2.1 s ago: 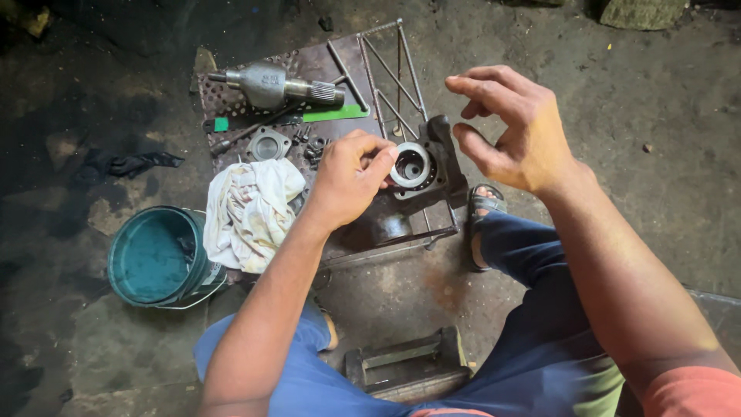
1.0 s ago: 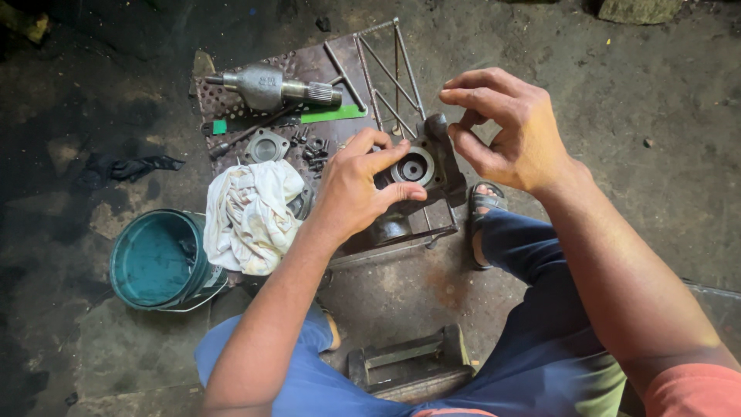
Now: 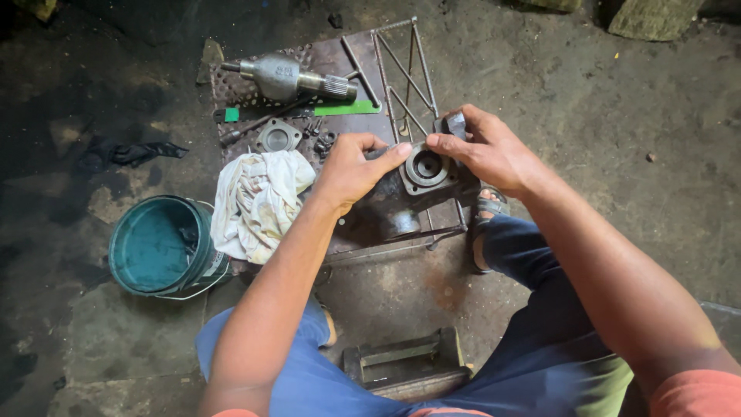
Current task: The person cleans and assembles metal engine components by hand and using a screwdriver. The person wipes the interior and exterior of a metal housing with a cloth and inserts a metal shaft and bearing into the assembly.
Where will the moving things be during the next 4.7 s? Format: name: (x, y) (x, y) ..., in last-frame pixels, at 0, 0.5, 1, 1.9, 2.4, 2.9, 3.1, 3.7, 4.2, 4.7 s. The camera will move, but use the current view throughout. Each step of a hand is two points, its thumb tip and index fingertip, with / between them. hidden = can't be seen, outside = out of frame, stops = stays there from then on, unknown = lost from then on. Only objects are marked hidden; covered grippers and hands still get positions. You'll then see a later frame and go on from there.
silver bearing ring: (428, 166) (428, 166) (427, 161) (384, 181) stops
metal T-handle wrench: (298, 104) (298, 104) (298, 104) (276, 117) (266, 122) (284, 119) (286, 114) (277, 125) (269, 137) (251, 68)
splined steel shaft with bulbous body: (286, 78) (286, 78) (286, 78) (286, 78) (261, 89) (274, 89) (271, 89) (276, 86) (273, 91) (235, 91)
left hand: (407, 152)/(395, 160) (411, 156)/(394, 163) (415, 167)/(394, 157) (299, 124)/(292, 119) (225, 148)/(218, 134) (241, 149)/(234, 140) (235, 141)/(229, 133) (228, 135)/(230, 126) (216, 140)/(219, 130) (188, 119)/(193, 106)
right hand: (429, 140)/(437, 127) (430, 143)/(443, 127) (427, 185)/(442, 104) (444, 120)/(454, 94) (317, 105)/(313, 59) (322, 101)/(328, 82) (325, 93)/(327, 75) (335, 99)/(328, 72) (332, 108)/(328, 75) unknown

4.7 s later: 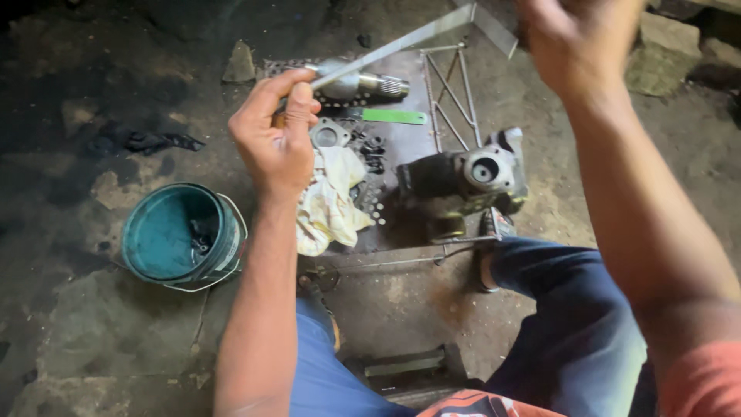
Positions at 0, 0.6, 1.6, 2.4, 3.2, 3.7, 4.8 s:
metal T-handle wrench: (376, 54) (617, 193) (578, 169) (584, 199) (560, 205) (555, 177) (568, 180)
left hand: (314, 89)/(319, 78) (475, 196)/(473, 168) (453, 197)/(459, 152) (454, 196)/(458, 156) (456, 196)/(457, 156) (455, 197)/(458, 158) (457, 195)/(446, 142)

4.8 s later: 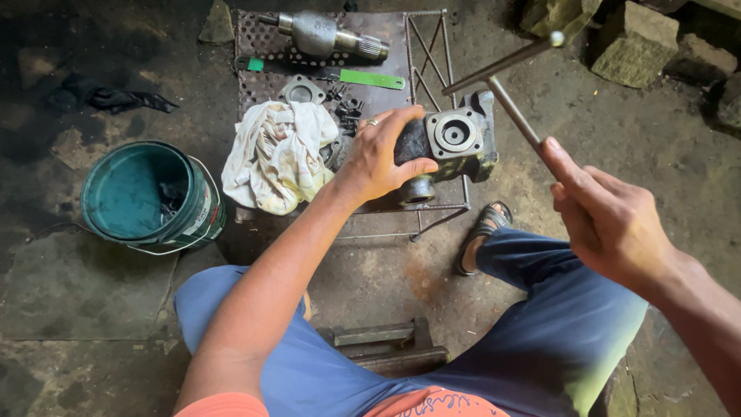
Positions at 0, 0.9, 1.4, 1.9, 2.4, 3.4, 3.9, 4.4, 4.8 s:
metal T-handle wrench: (538, 145) (539, 168) (546, 172) (571, 158) (560, 165) (559, 143) (567, 145) (562, 135) (559, 164)
left hand: (434, 169)/(422, 114) (436, 168)/(418, 105) (435, 169)/(428, 113) (432, 169)/(435, 131) stops
right hand: (555, 196)/(543, 142) (567, 218)/(552, 166) (578, 223)/(557, 168) (592, 216)/(576, 161) (598, 210)/(581, 155) (583, 193)/(573, 139) (585, 194)/(577, 141) (581, 191)/(574, 134) (590, 217)/(571, 159)

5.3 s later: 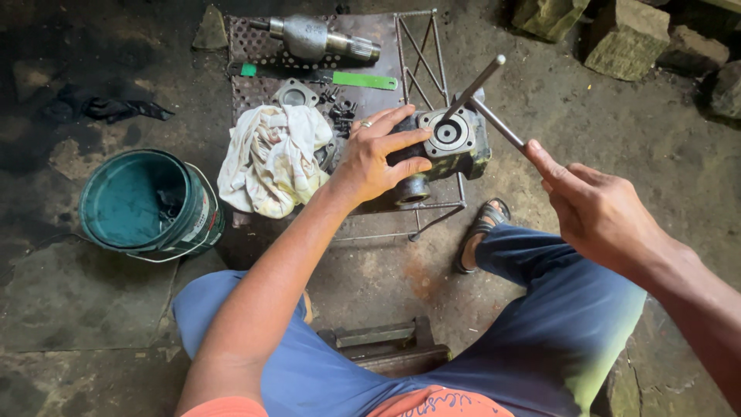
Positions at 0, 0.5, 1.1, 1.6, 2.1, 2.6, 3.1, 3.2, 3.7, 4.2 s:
metal T-handle wrench: (523, 149) (548, 168) (525, 152) (542, 160) (450, 92) (430, 24) (402, 37) (399, 35) (399, 23) (392, 73)
stained white cloth: (272, 160) (272, 160) (272, 160) (272, 160) (294, 171) (279, 199) (278, 161) (276, 158) (279, 158) (282, 161)
left hand: (427, 169)/(428, 132) (427, 168)/(428, 131) (428, 170)/(429, 133) (410, 159)/(409, 114) (306, 167)/(302, 112) (270, 180)/(289, 163) (336, 202)/(344, 186) stops
right hand: (553, 192)/(538, 139) (570, 216)/(556, 164) (549, 195)/(533, 141) (563, 206)/(549, 154) (488, 121)/(462, 83) (442, 35)/(439, 28) (412, 43)/(409, 42) (409, 42)/(404, 39) (413, 33)/(407, 30) (410, 76)/(400, 68)

